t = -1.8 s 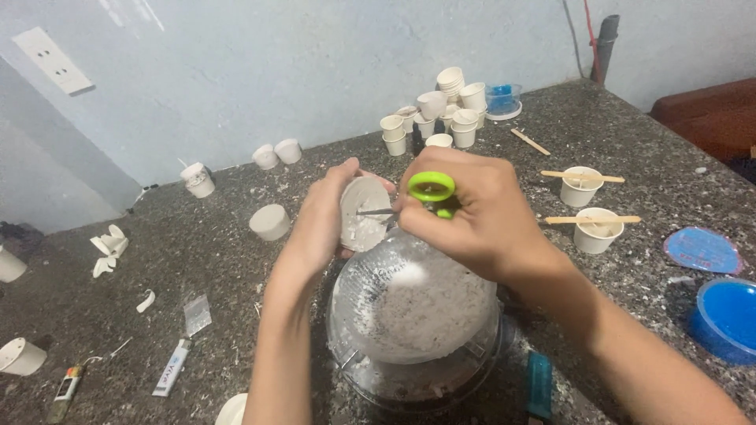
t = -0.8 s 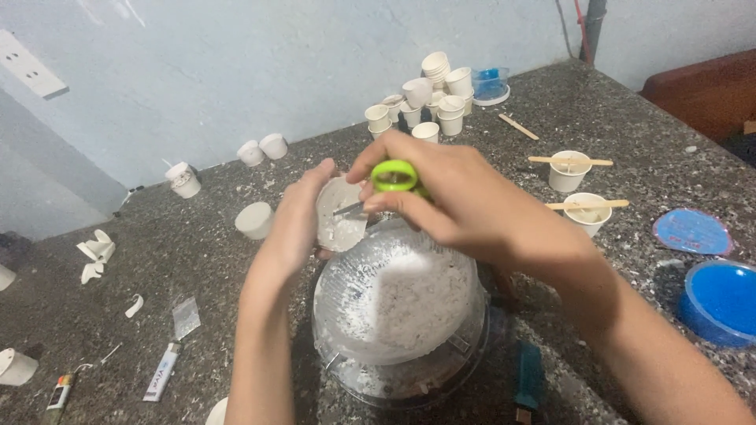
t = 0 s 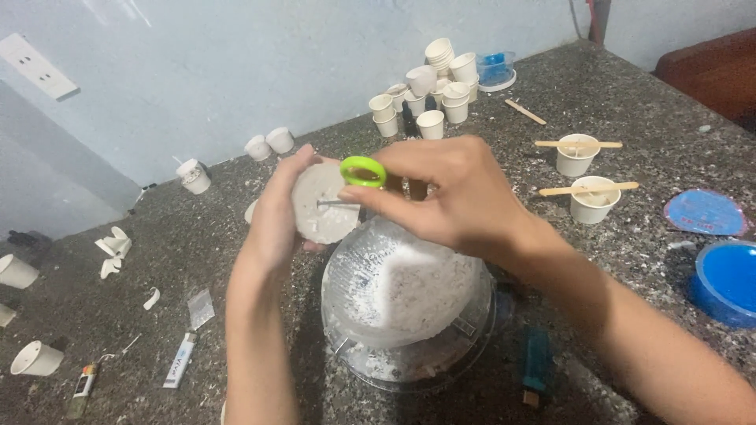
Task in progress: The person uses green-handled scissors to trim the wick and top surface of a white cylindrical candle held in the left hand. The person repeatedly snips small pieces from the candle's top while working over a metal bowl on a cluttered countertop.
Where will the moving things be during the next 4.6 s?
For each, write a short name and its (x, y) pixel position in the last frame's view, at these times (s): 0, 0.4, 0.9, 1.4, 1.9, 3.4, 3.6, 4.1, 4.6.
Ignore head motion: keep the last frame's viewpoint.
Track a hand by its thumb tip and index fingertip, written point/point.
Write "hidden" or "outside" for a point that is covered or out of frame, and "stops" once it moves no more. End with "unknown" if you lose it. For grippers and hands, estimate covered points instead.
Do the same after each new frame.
white cylindrical candle: (325, 203) (335, 204) (340, 203) (340, 199) (343, 203) (331, 201) (334, 202) (329, 203) (343, 207)
green-handled scissors: (359, 184) (371, 182) (379, 184) (384, 179) (380, 179) (381, 186) (375, 172) (363, 197) (383, 208)
left hand: (310, 149)/(350, 188) (325, 151)/(354, 193) (329, 149)/(361, 188) (323, 153)/(369, 180) (321, 166)/(354, 191) (308, 164)/(335, 193) (314, 164)/(334, 190) (307, 164)/(345, 191) (326, 165)/(362, 198)
right hand: (350, 199)/(352, 192) (352, 186)/(374, 199) (367, 179)/(370, 191) (372, 182)/(369, 188) (363, 176)/(359, 174) (353, 183)/(379, 193) (343, 179)/(378, 183) (376, 194)/(365, 201) (394, 222)/(377, 218)

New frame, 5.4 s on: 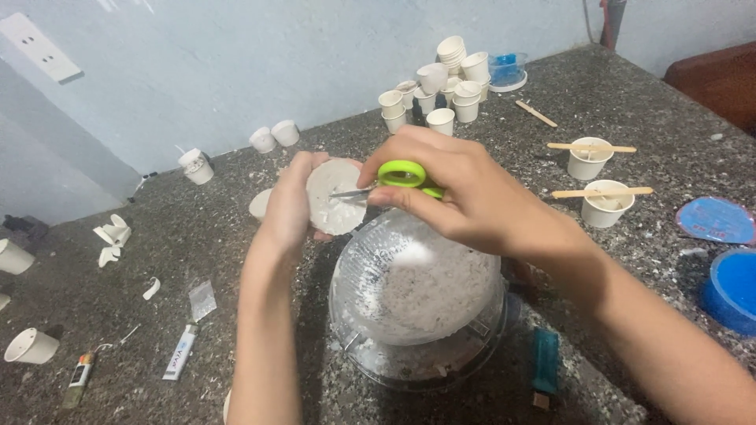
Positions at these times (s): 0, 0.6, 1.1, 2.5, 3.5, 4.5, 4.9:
white cylindrical candle: (335, 197) (348, 201) (345, 200) (339, 196) (342, 200) (355, 203) (350, 200)
green-handled scissors: (392, 181) (383, 178) (385, 173) (373, 185) (392, 185) (387, 184) (379, 181)
left hand: (322, 154)/(358, 181) (337, 158)/(353, 190) (331, 156)/(357, 187) (319, 156)/(361, 190) (317, 165)/(366, 179) (338, 170)/(371, 210) (329, 170)/(368, 195)
right hand: (377, 194)/(365, 185) (384, 184)/(353, 181) (390, 158)/(381, 168) (385, 189)/(354, 192) (408, 175)/(373, 196) (406, 183)/(380, 183) (395, 157)/(365, 183)

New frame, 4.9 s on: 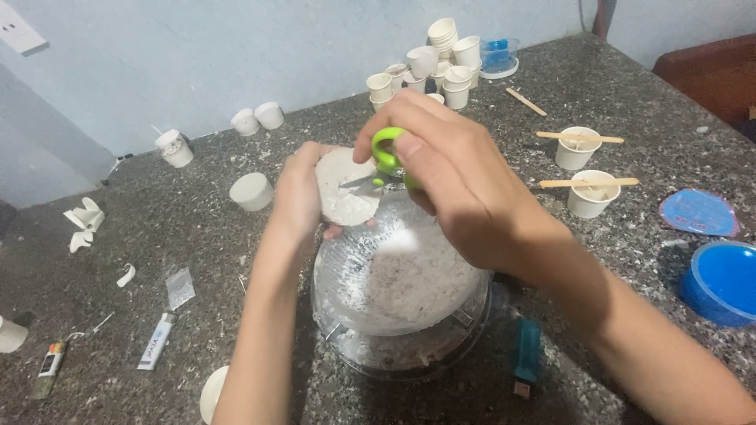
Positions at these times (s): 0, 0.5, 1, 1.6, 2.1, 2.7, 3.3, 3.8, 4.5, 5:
white cylindrical candle: (347, 187) (349, 192) (342, 190) (361, 194) (354, 191) (332, 185) (332, 186) (341, 191) (345, 190) (325, 182)
green-handled scissors: (384, 165) (384, 166) (372, 161) (413, 165) (404, 166) (376, 167) (393, 172) (365, 161) (392, 164) (382, 173)
left hand: (325, 154)/(366, 181) (324, 151)/(370, 187) (321, 145)/(358, 194) (330, 156)/(390, 175) (324, 151)/(383, 181) (301, 143)/(366, 168) (303, 143)/(362, 175) (314, 139)/(367, 171) (307, 148)/(373, 167) (288, 136)/(355, 158)
right hand: (403, 139)/(367, 167) (391, 137)/(360, 161) (375, 146)/(340, 161) (430, 110)/(401, 176) (425, 136)/(394, 187) (393, 136)/(372, 189) (422, 147)/(396, 198) (375, 138)/(344, 179) (405, 116)/(385, 173) (408, 148)/(380, 198)

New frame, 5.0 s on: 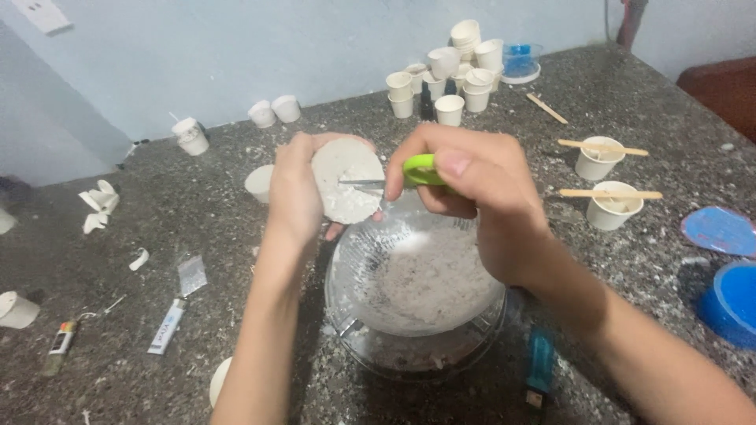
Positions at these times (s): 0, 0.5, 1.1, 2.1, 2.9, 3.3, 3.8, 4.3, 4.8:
white cylindrical candle: (347, 181) (345, 167) (351, 172) (366, 182) (374, 180) (380, 179) (361, 171) (356, 170) (349, 170)
green-handled scissors: (411, 176) (411, 157) (429, 157) (431, 161) (487, 169) (477, 168) (441, 177) (456, 178) (492, 165)
left hand: (314, 132)/(379, 158) (299, 96)/(374, 135) (323, 122)/(385, 146) (339, 120)/(401, 163) (347, 134)/(407, 164) (356, 135)/(413, 166) (334, 130)/(387, 153) (325, 130)/(381, 143) (321, 130)/(383, 152)
right hand: (442, 153)/(405, 201) (440, 139)/(376, 152) (478, 113)/(403, 151) (427, 111)/(368, 108) (501, 122)/(482, 168) (479, 143)/(450, 165) (426, 173)/(402, 161) (421, 125)/(436, 124) (464, 106)/(497, 132)

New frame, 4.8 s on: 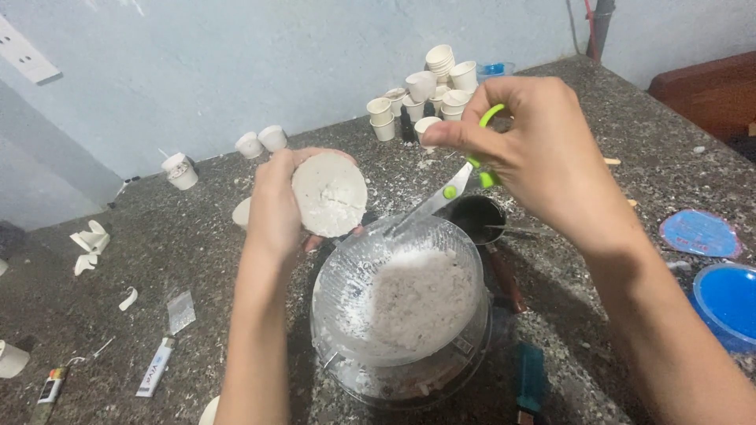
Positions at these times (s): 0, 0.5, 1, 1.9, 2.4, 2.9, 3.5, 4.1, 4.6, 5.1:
white cylindrical candle: (328, 194) (340, 198) (330, 194) (350, 205) (342, 202) (336, 197) (340, 197) (338, 204) (360, 220) (346, 227)
green-handled scissors: (461, 181) (417, 174) (399, 172) (392, 188) (396, 177) (394, 175) (384, 182) (378, 183) (381, 183) (345, 165)
left hand: (298, 159)/(360, 174) (311, 159)/(368, 180) (301, 161)/(356, 176) (335, 156)/(368, 197) (326, 166)/(372, 191) (307, 159)/(366, 183) (321, 160)/(368, 194) (311, 157)/(360, 195) (339, 165)/(369, 210) (344, 164)/(363, 188)
right hand: (430, 128)/(462, 150) (429, 126)/(433, 142) (420, 139)/(371, 126) (399, 159)/(368, 145) (398, 142)/(391, 127) (407, 145)/(404, 125) (388, 144)/(387, 142) (388, 183)/(356, 204) (379, 165)/(400, 223) (350, 193)/(319, 217)

